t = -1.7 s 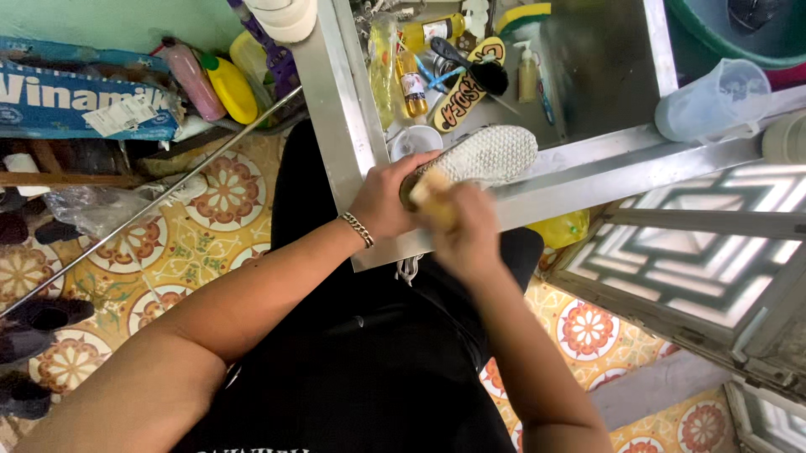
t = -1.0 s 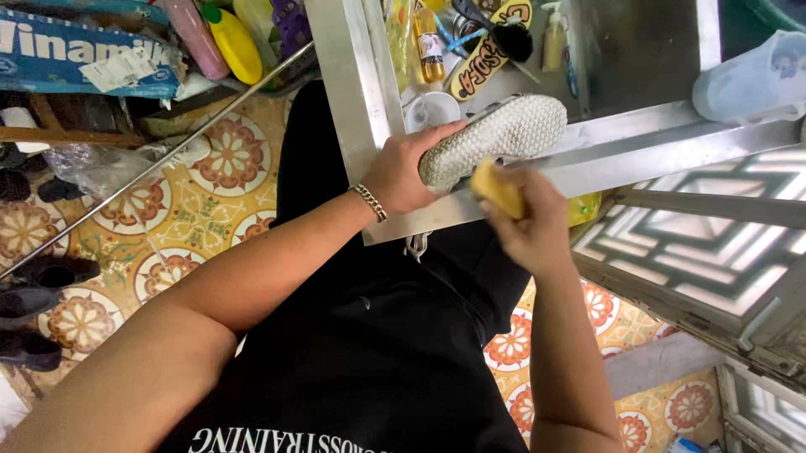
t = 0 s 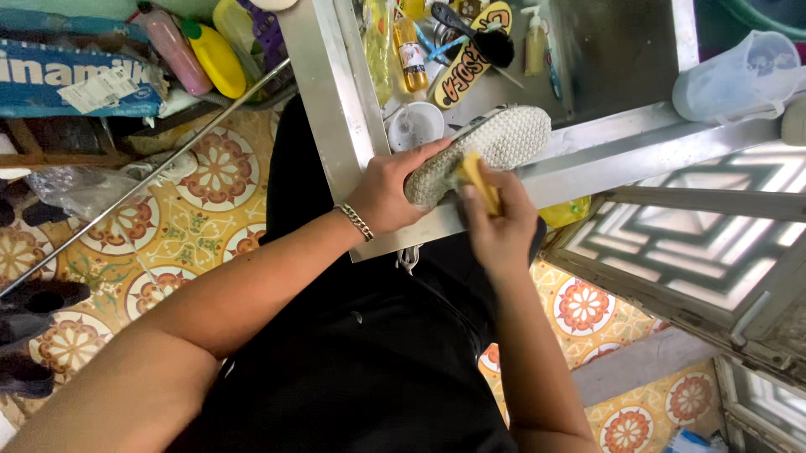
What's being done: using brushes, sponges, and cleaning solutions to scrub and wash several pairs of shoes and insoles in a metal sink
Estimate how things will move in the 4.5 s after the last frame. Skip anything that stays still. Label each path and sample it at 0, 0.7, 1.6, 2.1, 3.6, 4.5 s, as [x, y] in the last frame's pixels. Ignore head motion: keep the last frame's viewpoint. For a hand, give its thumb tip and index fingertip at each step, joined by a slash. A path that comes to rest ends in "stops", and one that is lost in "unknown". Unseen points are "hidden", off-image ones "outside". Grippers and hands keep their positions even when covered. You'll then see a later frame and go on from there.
yellow wooden scrub brush: [477, 182] [466, 181] [469, 186] [455, 167] [493, 139] [485, 162]
right hand: [468, 188]/[482, 171] [458, 185]/[451, 171] [459, 186]/[453, 177] [437, 181]/[447, 151] [467, 152]/[472, 144] [455, 179]/[462, 179]

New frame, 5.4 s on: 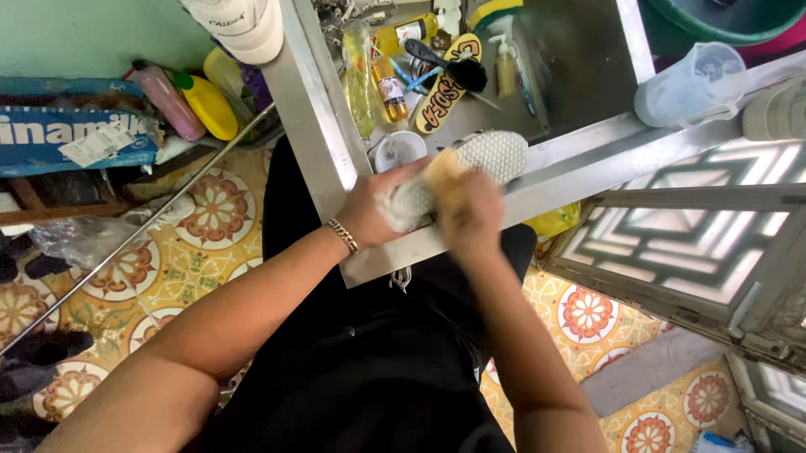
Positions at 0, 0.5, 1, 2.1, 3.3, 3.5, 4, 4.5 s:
white sneaker with dark stripes: [466, 164] [462, 171] [462, 174] [460, 180] [448, 178] [466, 176] [455, 170] [467, 174]
yellow wooden scrub brush: [446, 180] [398, 208] [538, 152] [517, 143] [478, 163] [529, 146] [465, 182] [535, 155]
left hand: [428, 212]/[433, 166] [410, 198]/[425, 189] [431, 219]/[434, 163] [427, 222]/[440, 167] [427, 219]/[438, 166] [429, 219]/[440, 164] [429, 215]/[439, 165] [434, 213]/[445, 159]
right hand: [437, 189]/[442, 188] [402, 213]/[406, 194] [522, 165]/[525, 158] [503, 158]/[515, 140] [492, 172]/[496, 156] [502, 164]/[507, 147] [482, 189]/[475, 188] [516, 173]/[509, 170]

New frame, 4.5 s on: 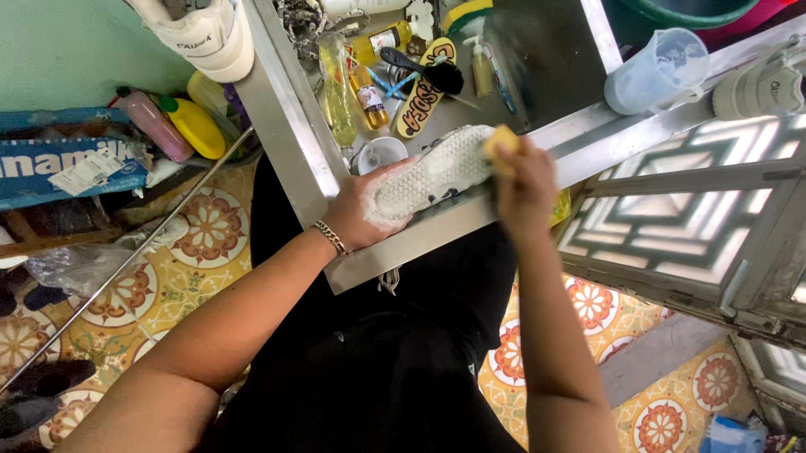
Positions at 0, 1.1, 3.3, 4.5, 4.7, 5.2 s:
white sneaker with dark stripes: [438, 174] [439, 171] [431, 182] [391, 180] [387, 184] [394, 181]
yellow wooden scrub brush: [501, 150] [375, 210] [454, 157] [389, 221] [420, 184] [370, 234]
left hand: [410, 214]/[414, 161] [408, 216]/[409, 174] [428, 218]/[424, 163] [386, 226]/[385, 187] [391, 223]/[383, 193] [388, 222]/[385, 200]
right hand: [486, 169]/[478, 166] [410, 208]/[399, 210] [433, 188]/[424, 188] [382, 227]/[383, 197] [399, 202]/[403, 182] [368, 235]/[364, 215]

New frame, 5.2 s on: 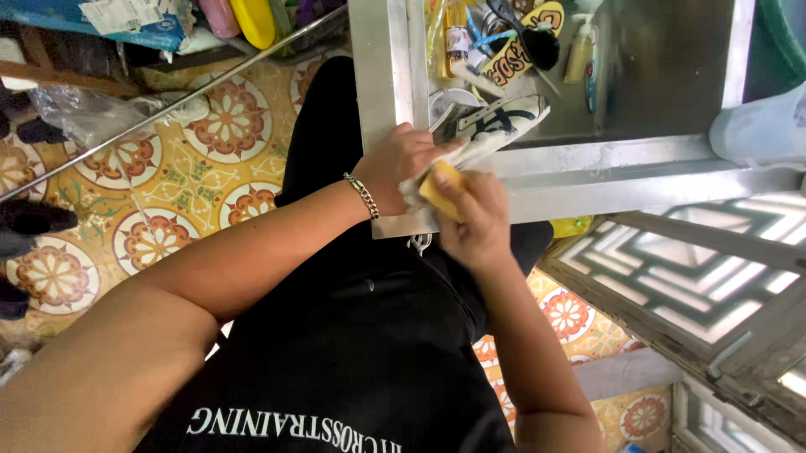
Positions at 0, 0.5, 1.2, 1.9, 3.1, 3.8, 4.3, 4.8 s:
white sneaker with dark stripes: [474, 141] [466, 142] [468, 133] [468, 137] [507, 177] [491, 181] [448, 172] [464, 168]
yellow wooden scrub brush: [442, 189] [473, 177] [467, 164] [453, 176] [585, 194] [599, 186] [496, 187] [563, 166]
left hand: [451, 182]/[456, 157] [450, 181]/[466, 146] [451, 179]/[457, 149] [443, 182]/[445, 159] [509, 219]/[529, 170] [577, 158]/[597, 116] [543, 140]/[552, 112] [543, 139]/[550, 118]
right hand: [438, 189]/[445, 167] [466, 177]/[474, 156] [473, 165]/[483, 151] [435, 187]/[438, 168] [639, 197]/[587, 178] [636, 179]/[599, 170] [532, 154]/[532, 184] [570, 149]/[556, 175]

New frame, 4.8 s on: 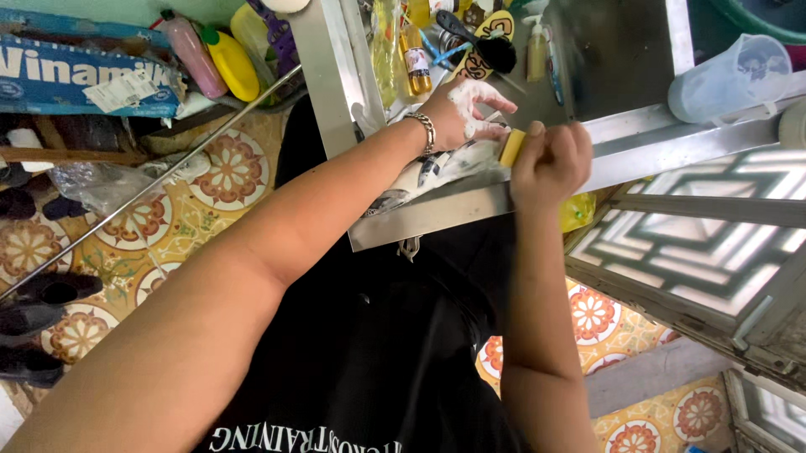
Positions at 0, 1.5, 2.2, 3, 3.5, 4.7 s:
white sneaker with dark stripes: [435, 170] [448, 160] [428, 137] [440, 189] [443, 188] [433, 162]
yellow wooden scrub brush: [511, 147] [394, 209] [451, 199] [531, 154] [524, 126] [504, 117]
left hand: [503, 130]/[506, 109] [503, 131]/[503, 106] [433, 81]/[404, 67] [406, 166]/[447, 177] [407, 133]/[453, 163] [396, 105]/[448, 118]
right hand: [514, 130]/[508, 157] [417, 168]/[422, 200] [383, 220]/[439, 166] [514, 188]/[505, 130] [503, 139]/[519, 118] [488, 134]/[493, 121]

